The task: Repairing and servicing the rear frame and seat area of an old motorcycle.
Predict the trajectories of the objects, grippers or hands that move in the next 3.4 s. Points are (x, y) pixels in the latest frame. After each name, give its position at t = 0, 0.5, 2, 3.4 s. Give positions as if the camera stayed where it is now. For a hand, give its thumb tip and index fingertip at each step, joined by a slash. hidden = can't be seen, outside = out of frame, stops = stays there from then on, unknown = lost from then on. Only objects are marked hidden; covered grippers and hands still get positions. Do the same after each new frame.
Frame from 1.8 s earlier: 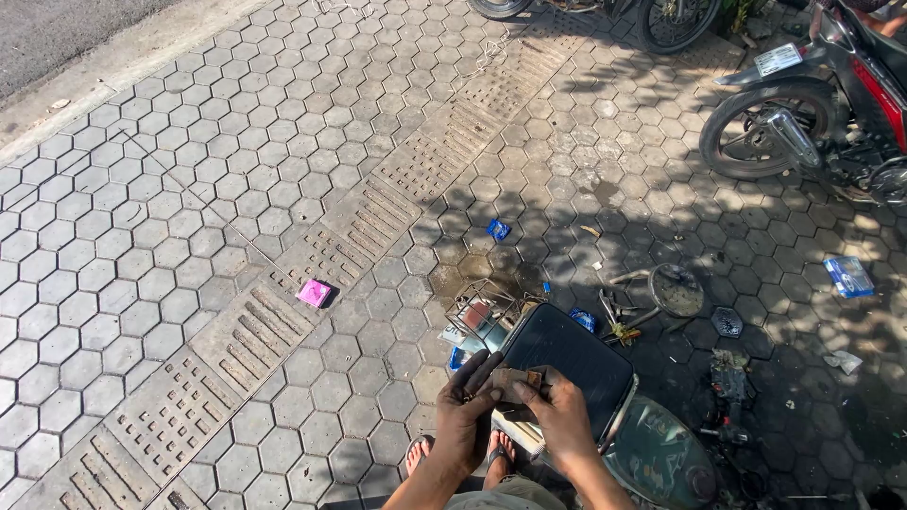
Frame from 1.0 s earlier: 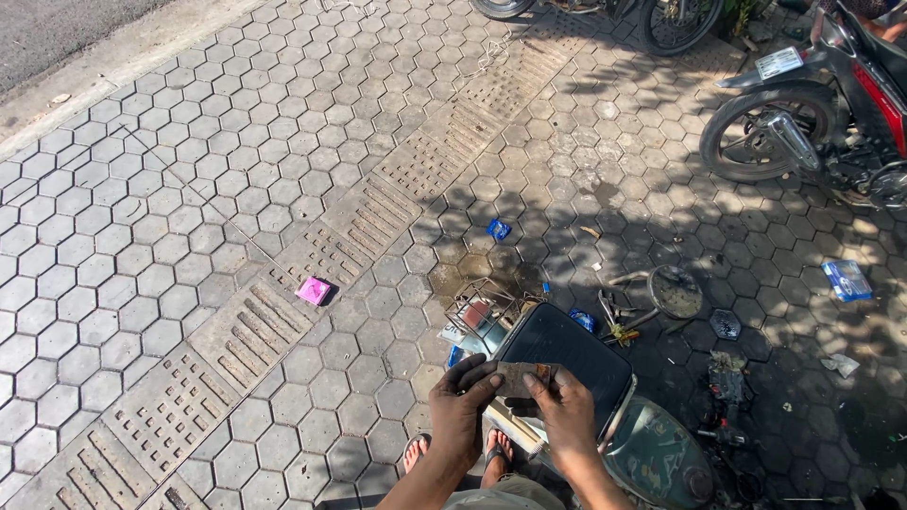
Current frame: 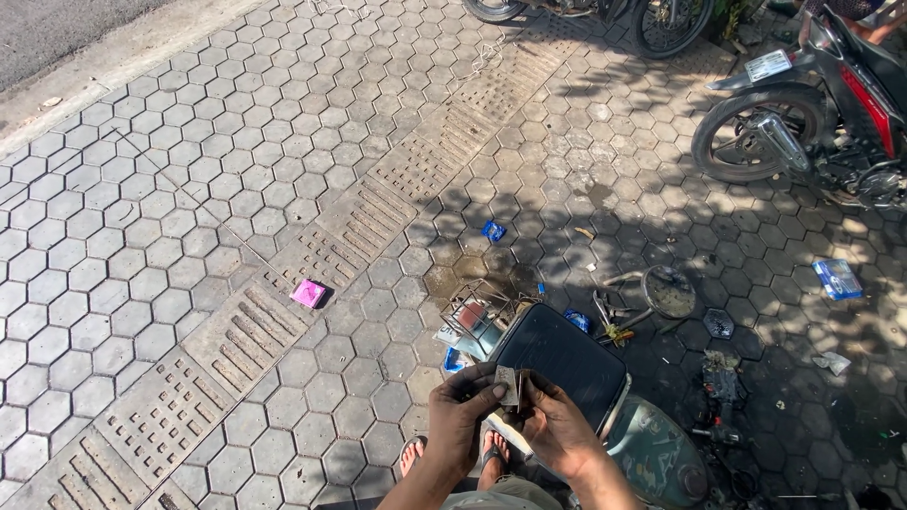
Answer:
small grey metal clamp plate: (506, 385) (499, 383) (494, 387) (467, 413)
left hand: (500, 391)/(495, 369) (496, 393)/(487, 368) (489, 393)/(483, 371) (433, 411)/(452, 398)
right hand: (532, 382)/(517, 378) (535, 379)/(522, 376) (541, 380)/(519, 384) (482, 402)/(474, 402)

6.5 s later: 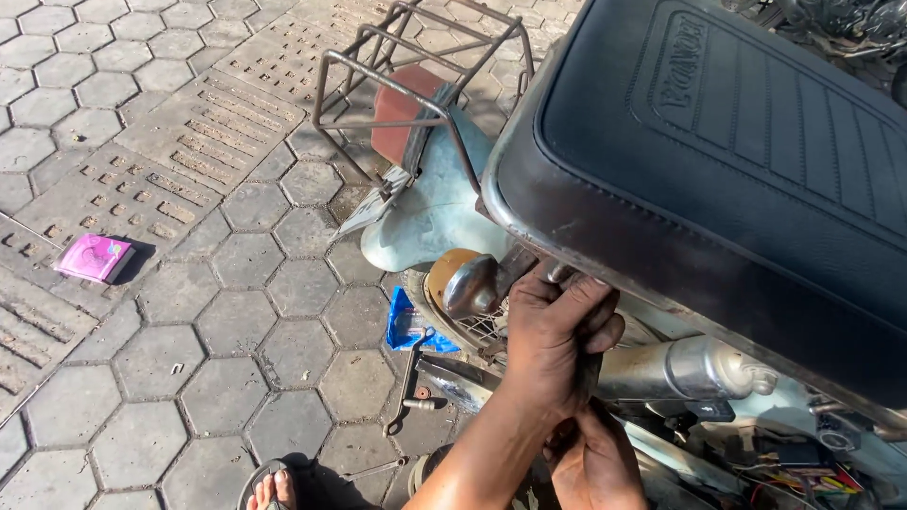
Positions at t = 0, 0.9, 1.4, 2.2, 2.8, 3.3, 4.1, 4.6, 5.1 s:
small grey metal clamp plate: hidden (590, 361) hidden hidden hidden hidden hidden (492, 375) (601, 307)
left hand: (596, 274)/(595, 263) (528, 321)/(558, 323) (505, 376)/(501, 365) (423, 421)/(417, 420) (433, 435)/(421, 435) (430, 433)/(430, 429) (414, 443)/(414, 441) (440, 439)/(436, 427) (552, 362)/(550, 339)
right hand: (580, 480)/(569, 469) (613, 370)/(603, 368) (466, 421)/(459, 430) (448, 435)/(454, 436) (456, 452)/(462, 443) (451, 447)/(458, 436) (452, 454)/(446, 451) (502, 389)/(491, 370) (643, 305)/(643, 274)

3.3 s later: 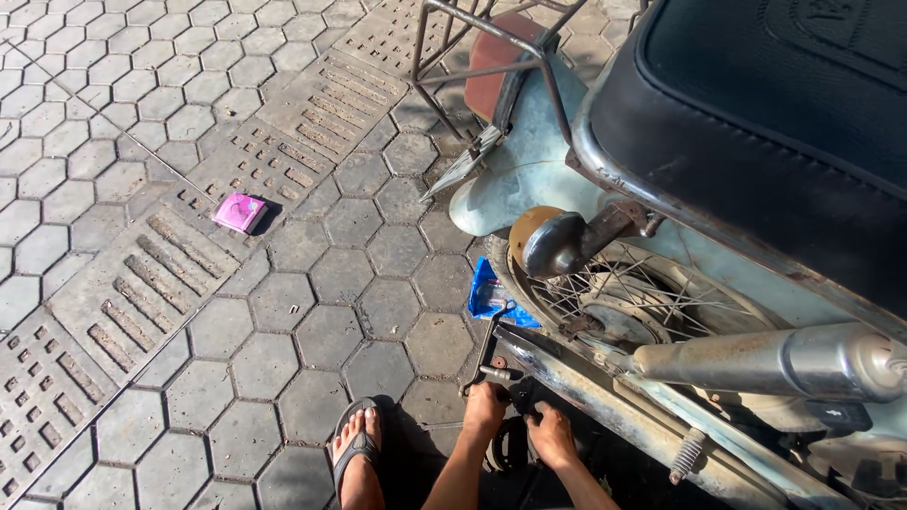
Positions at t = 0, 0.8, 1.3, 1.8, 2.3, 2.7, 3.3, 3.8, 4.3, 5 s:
small grey metal clamp plate: hidden hidden (576, 337) (713, 266) (723, 261) (729, 266) hidden hidden hidden hidden
left hand: (507, 398)/(508, 395) (491, 405)/(491, 403) (517, 405)/(514, 393) (646, 331)/(647, 307) (684, 252)/(689, 238) (708, 248)/(715, 234) (709, 264)/(719, 244) (701, 267)/(690, 238) (717, 242)/(716, 223) (730, 259)/(728, 224)
right hand: (528, 416)/(536, 407) (528, 420)/(522, 416) (586, 352)/(576, 333) (770, 264)/(774, 229) (788, 277)/(789, 239) (792, 287)/(763, 258) (783, 256)/(782, 228) (791, 260)/(793, 241) (815, 278)/(803, 243) (822, 288)/(809, 263)

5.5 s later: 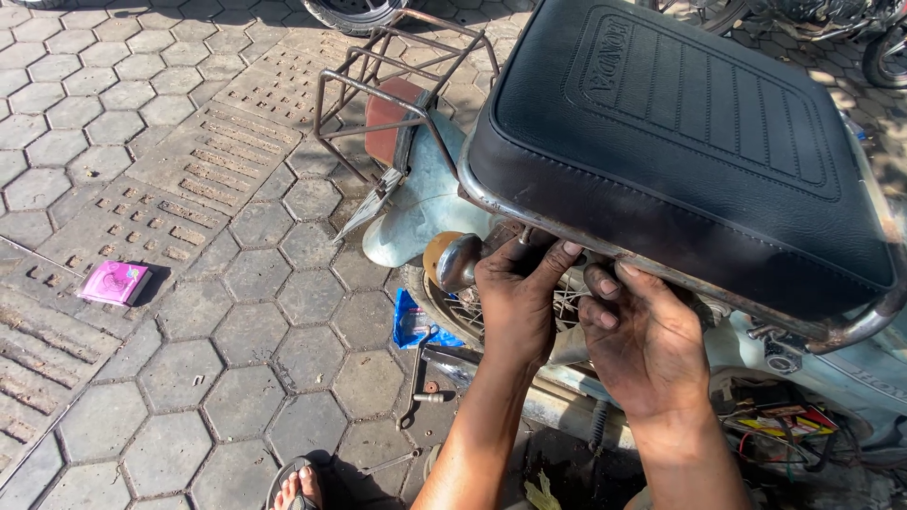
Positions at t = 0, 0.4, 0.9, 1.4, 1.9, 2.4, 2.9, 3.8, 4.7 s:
left hand: (574, 245)/(570, 224) (574, 242)/(568, 219) (561, 238)/(563, 225) (556, 240)/(534, 217) (549, 265)/(558, 251) (559, 270)/(561, 242) (566, 272)/(567, 250) (565, 235)/(563, 219) (559, 238)/(554, 213)
right hand: (630, 263)/(624, 248) (627, 263)/(624, 247) (631, 264)/(629, 257) stops

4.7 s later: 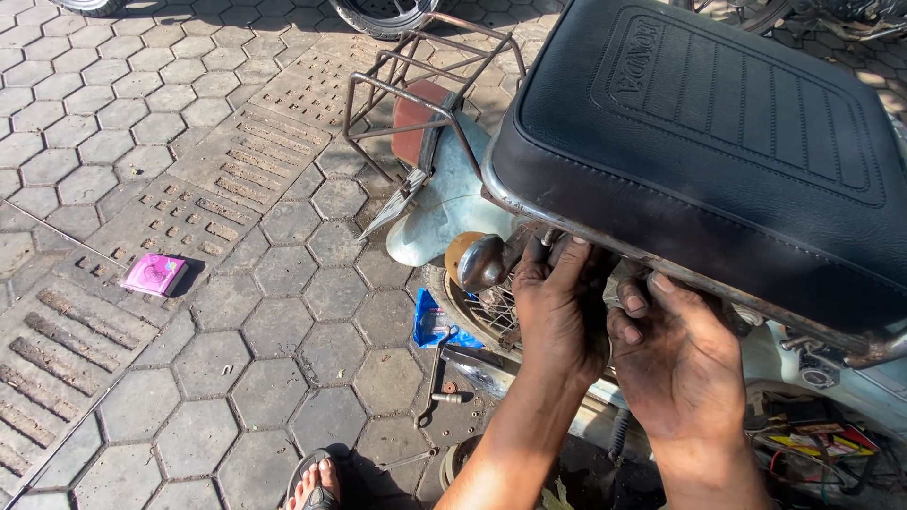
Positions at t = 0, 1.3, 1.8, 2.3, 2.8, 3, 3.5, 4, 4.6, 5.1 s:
small rusty metal clamp plate: hidden hidden hidden hidden hidden hidden (502, 456) (496, 449) (564, 412) (681, 353)
left hand: (582, 239)/(577, 214) (595, 243)/(561, 207) (587, 242)/(563, 206) (574, 352)/(578, 292) (281, 304)/(295, 293) (290, 306)/(302, 302) (315, 302)/(324, 300) (328, 299)/(341, 292) (605, 372)/(594, 344) (683, 290)/(684, 287)
right hand: (664, 278)/(660, 261) (665, 284)/(661, 262) (645, 329)/(640, 292) (471, 444)/(474, 437) (473, 434)/(476, 421) (466, 435)/(468, 425) (516, 435)/(513, 439) (495, 454)/(506, 449) (570, 411)/(571, 411) (681, 352)/(674, 339)

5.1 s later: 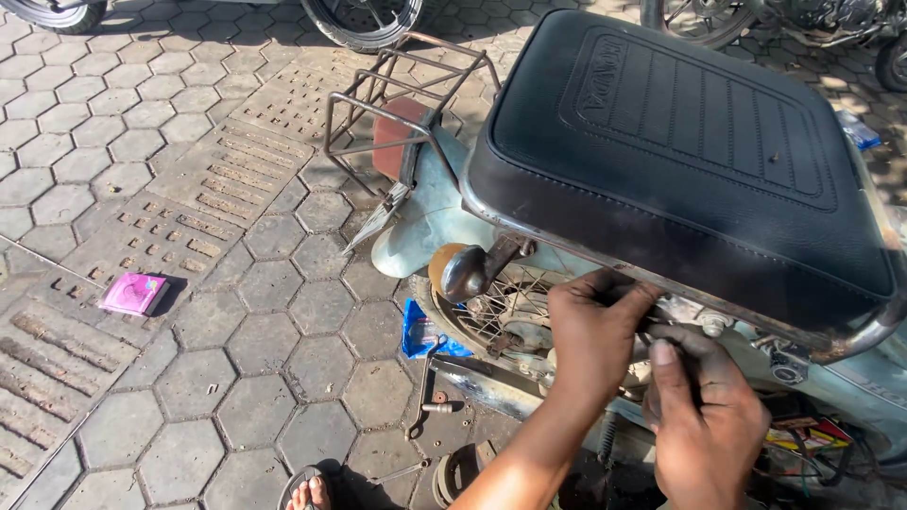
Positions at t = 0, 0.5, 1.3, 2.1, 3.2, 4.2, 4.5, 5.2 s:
small rusty metal clamp plate: (656, 346) (678, 345) hidden hidden hidden hidden hidden hidden
left hand: (655, 285)/(656, 282) (649, 293)/(666, 290) (657, 298)/(647, 281) (687, 368)/(677, 332) (656, 284)/(658, 284) (678, 292)/(682, 287) (678, 292)/(681, 289) (686, 298)/(676, 282)
right hand: (656, 345)/(649, 333) (692, 346)/(684, 327) (764, 335)/(721, 376) (785, 342)/(702, 288) (790, 338)/(698, 267) (791, 337)/(703, 271) (795, 336)/(706, 272) (805, 337)/(716, 272)

